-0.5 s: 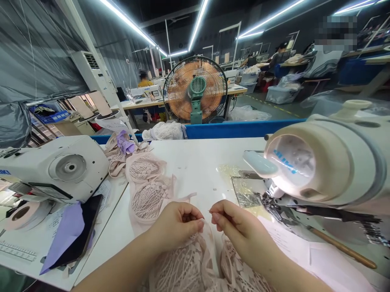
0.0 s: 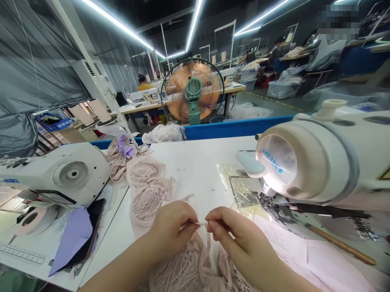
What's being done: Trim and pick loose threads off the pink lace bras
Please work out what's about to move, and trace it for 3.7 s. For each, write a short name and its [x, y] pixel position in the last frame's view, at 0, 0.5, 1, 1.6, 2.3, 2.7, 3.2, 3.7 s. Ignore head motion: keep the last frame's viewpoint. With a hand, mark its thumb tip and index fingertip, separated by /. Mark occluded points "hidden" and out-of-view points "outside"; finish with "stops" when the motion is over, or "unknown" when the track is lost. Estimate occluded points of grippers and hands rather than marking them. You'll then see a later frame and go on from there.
pink lace bra: [206, 268] [209, 271] [217, 272] [219, 274] stops
left hand: [195, 222]/[198, 226] [195, 226]/[196, 237] [201, 236]/[207, 242] [203, 237]/[210, 242] [204, 237]/[212, 239] [203, 237]/[214, 238] stops
right hand: [216, 222]/[209, 230] [218, 214]/[210, 216] [227, 220]/[214, 228] [226, 226]/[211, 234] [226, 228]/[211, 237] stops

